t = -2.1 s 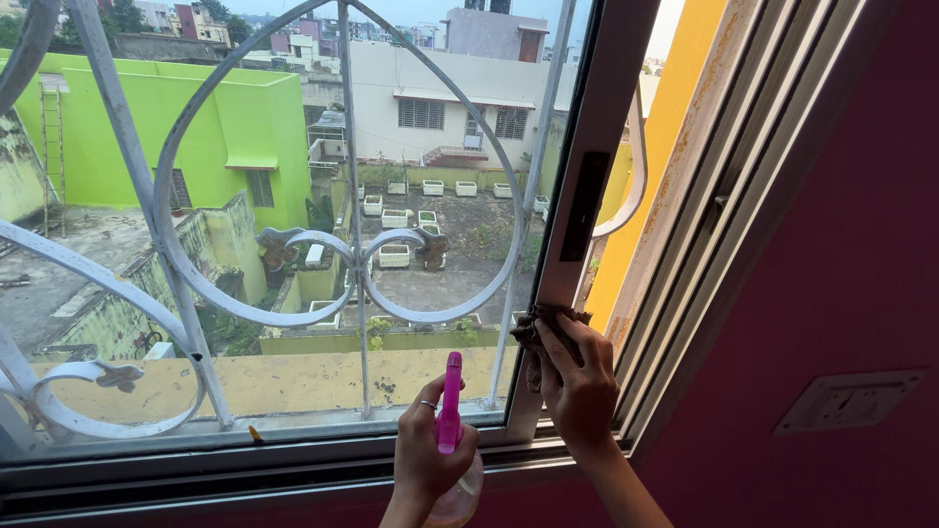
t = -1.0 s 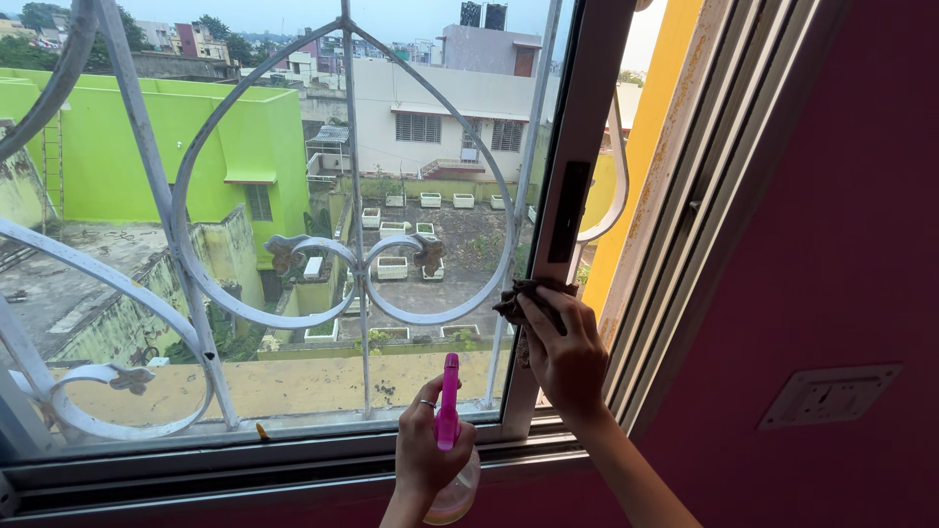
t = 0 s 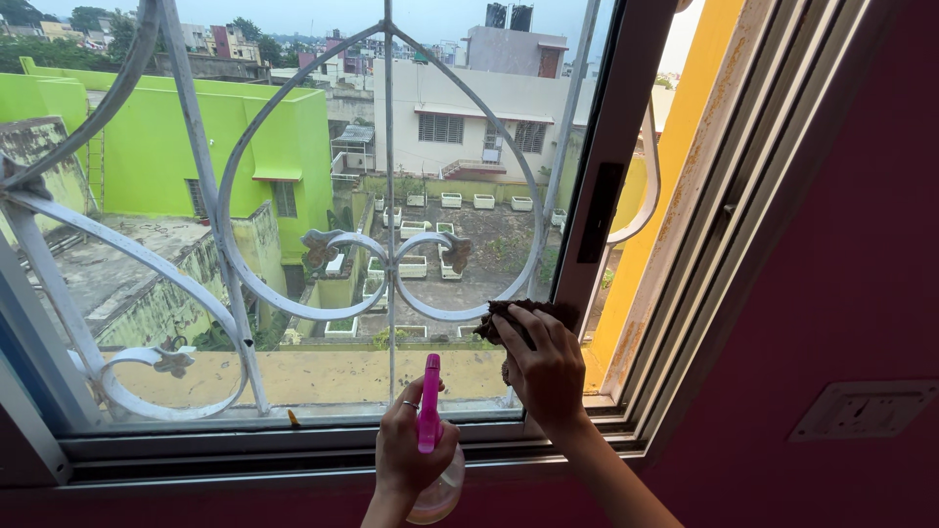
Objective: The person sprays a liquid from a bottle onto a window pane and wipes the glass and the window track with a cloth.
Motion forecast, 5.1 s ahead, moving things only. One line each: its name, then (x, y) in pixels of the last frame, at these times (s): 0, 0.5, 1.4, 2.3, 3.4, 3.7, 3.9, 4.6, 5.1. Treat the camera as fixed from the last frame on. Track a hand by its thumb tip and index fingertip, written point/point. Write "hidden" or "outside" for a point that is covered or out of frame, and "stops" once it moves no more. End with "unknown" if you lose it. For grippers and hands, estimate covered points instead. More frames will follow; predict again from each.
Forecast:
dark brown cloth: (519, 321) (502, 405) (501, 375) (553, 422) (517, 344) (507, 369) (502, 394) (514, 349) (505, 388)
right hand: (510, 344)/(498, 315) (492, 426)/(476, 410) (494, 396)/(479, 373) (562, 430)/(561, 404) (511, 366)/(505, 338) (497, 386)/(488, 363) (496, 414)/(483, 392) (510, 365)/(507, 339) (500, 405)/(495, 380)

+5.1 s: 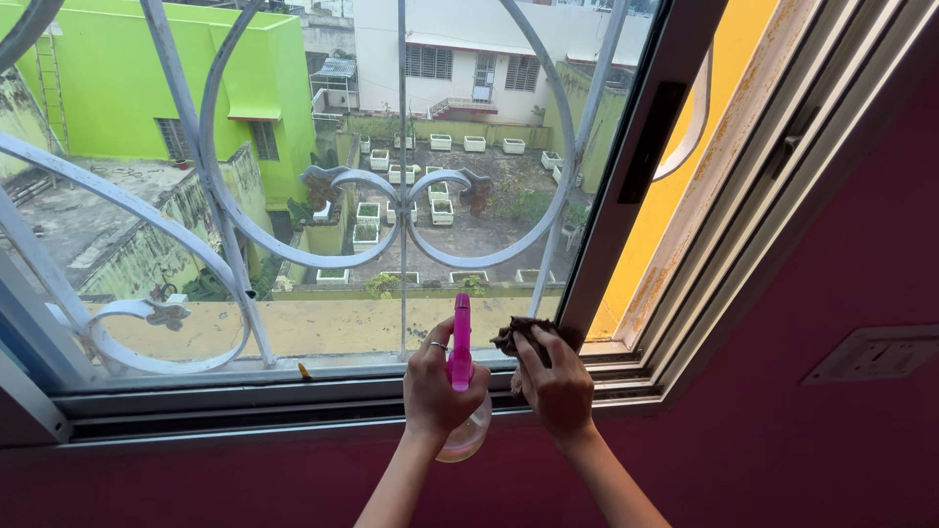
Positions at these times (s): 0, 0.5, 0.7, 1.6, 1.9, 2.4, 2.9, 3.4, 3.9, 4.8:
dark brown cloth: (528, 339) (516, 356) (526, 297) (511, 337) (521, 286) (521, 365) (537, 290) (518, 341) (518, 359) (518, 363)
right hand: (522, 356)/(519, 330) (515, 374)/(508, 349) (523, 320)/(518, 290) (507, 359)/(491, 330) (513, 305)/(505, 277) (512, 383)/(497, 361) (527, 311)/(522, 283) (509, 359)/(500, 335) (512, 380)/(498, 356) (510, 381)/(497, 358)

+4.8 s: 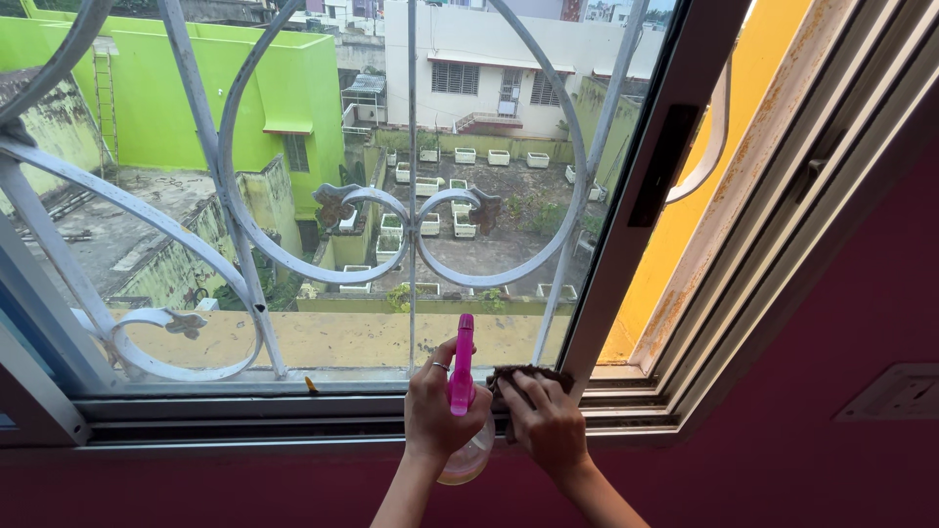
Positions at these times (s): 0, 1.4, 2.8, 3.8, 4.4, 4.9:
clear spray bottle with pink nozzle: (462, 412) (378, 418) (372, 421) (371, 419) (375, 420) (382, 419)
dark brown cloth: (525, 384) (504, 391) (465, 386) (489, 390) (534, 303) (524, 387)
left hand: (474, 386)/(466, 339) (392, 387)/(375, 345) (387, 391)/(366, 345) (384, 388)/(365, 344) (388, 389)/(373, 348) (395, 387)/(382, 348)
right hand: (516, 402)/(503, 378) (498, 407)/(496, 387) (459, 411)/(446, 386) (489, 414)/(472, 390) (530, 322)/(524, 292) (522, 414)/(510, 385)

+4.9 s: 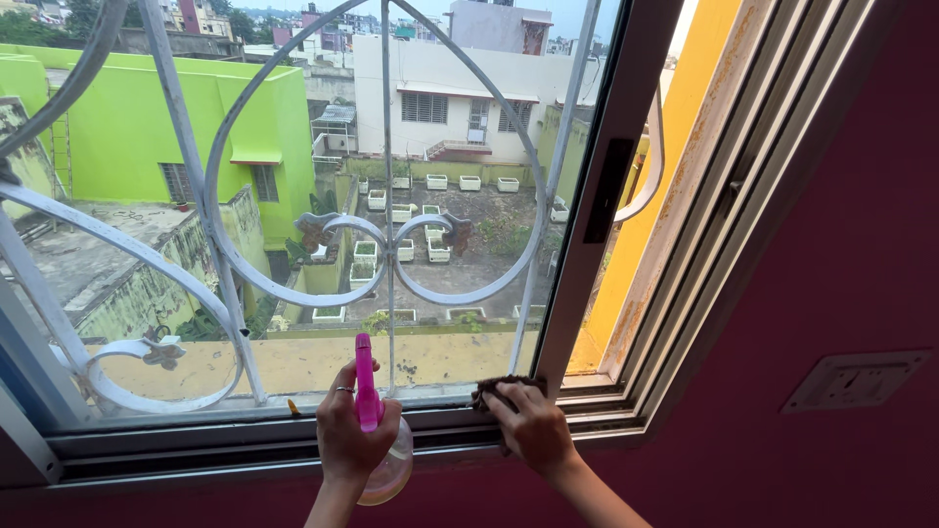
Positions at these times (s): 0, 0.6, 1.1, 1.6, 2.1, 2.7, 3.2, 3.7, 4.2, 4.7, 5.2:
clear spray bottle with pink nozzle: (373, 431) (372, 431) (372, 434) (371, 430) (373, 431) (370, 434) (371, 432) (369, 431) (370, 431) (375, 430) (470, 427)
dark brown cloth: (505, 395) (509, 320) (497, 393) (502, 319) (491, 350) (478, 389) (460, 336) (449, 395) (491, 336) (507, 384) (569, 365)
left hand: (384, 400)/(370, 363) (383, 400)/(368, 362) (384, 405)/(366, 363) (383, 402)/(363, 360) (383, 401)/(366, 359) (380, 403)/(360, 361) (382, 402)/(362, 360) (380, 401)/(360, 361) (380, 401)/(363, 361) (387, 398)/(368, 360) (482, 404)/(465, 356)
right hand: (505, 420)/(492, 393) (505, 337)/(501, 312) (496, 412)/(479, 393) (491, 342)/(485, 318) (483, 369)/(473, 344) (474, 417)/(458, 395) (452, 352)/(442, 329) (443, 419)/(426, 399) (488, 362)/(480, 333) (505, 404)/(501, 384) (570, 382)/(570, 355)

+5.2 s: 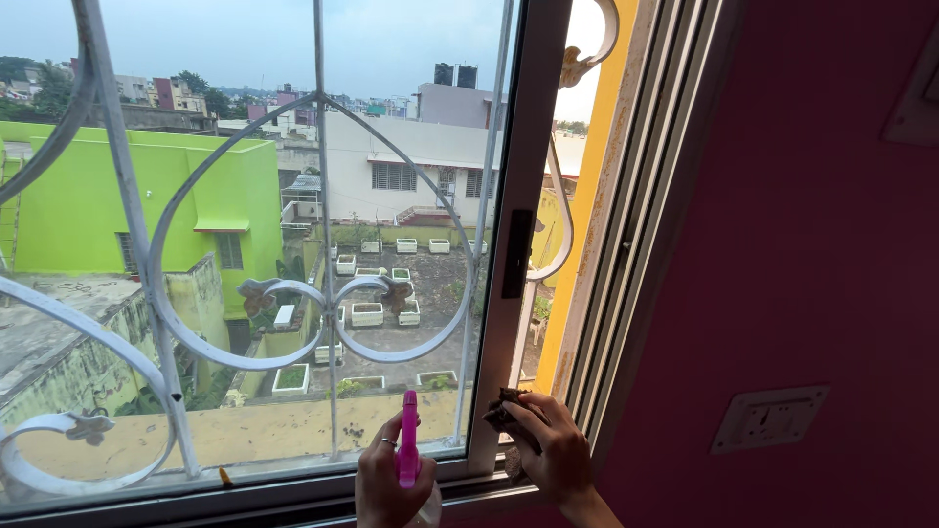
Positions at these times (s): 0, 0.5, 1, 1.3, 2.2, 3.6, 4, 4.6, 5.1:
clear spray bottle with pink nozzle: (411, 481) (409, 470) (409, 472) (407, 472) (405, 476) (407, 476) (405, 475) (479, 466) (480, 462)
dark brown cloth: (508, 414) (490, 364) (485, 438) (485, 417) (479, 448) (481, 441) (493, 375) (541, 403) (533, 419)
left hand: (424, 457)/(408, 409) (419, 447)/(409, 402) (419, 448)/(410, 403) (419, 449)/(410, 404) (417, 451)/(410, 407) (418, 449)/(411, 406) (419, 449)/(412, 408) (491, 444)/(486, 399) (497, 436)/(492, 406)
right hand: (509, 431)/(508, 404) (490, 384)/(485, 362) (483, 460)/(472, 435) (484, 437)/(476, 410) (476, 464)/(470, 442) (482, 464)/(474, 441) (497, 397)/(500, 372) (542, 418)/(546, 392) (539, 435)/(537, 407)

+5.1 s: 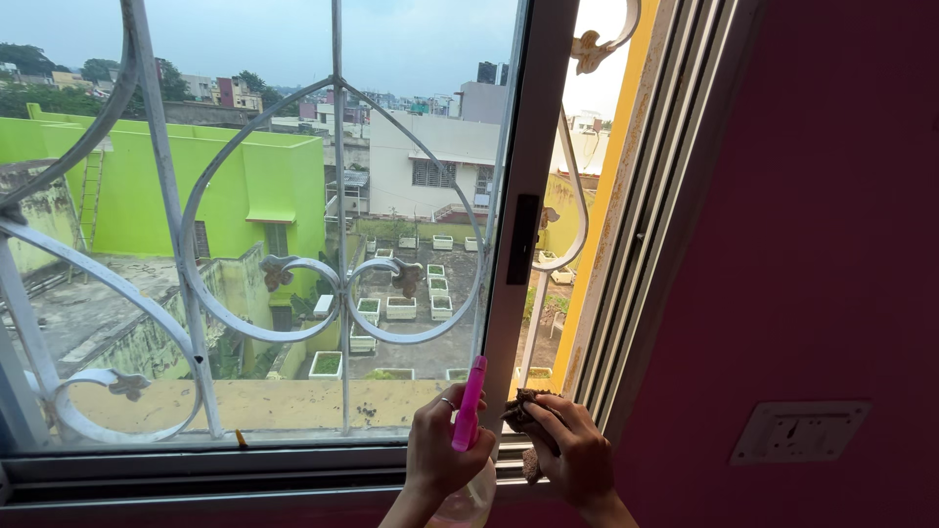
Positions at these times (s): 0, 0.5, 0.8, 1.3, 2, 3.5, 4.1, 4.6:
clear spray bottle with pink nozzle: (462, 452) (406, 466) (404, 464) (403, 453) stops
dark brown cloth: (525, 415) (497, 296) (492, 328) (485, 386) (489, 316) (482, 361) (480, 398) (480, 318)
left hand: (482, 427)/(480, 397) (417, 439)/(406, 396) (416, 438)/(406, 393) (415, 431)/(409, 392) stops
right hand: (530, 432)/(530, 403) (501, 312)/(500, 288) (494, 342)/(489, 322) (489, 404)/(483, 382) (490, 331)/(487, 308) (481, 376)/(477, 355) (483, 418)/(474, 394) (481, 333)/(473, 309)

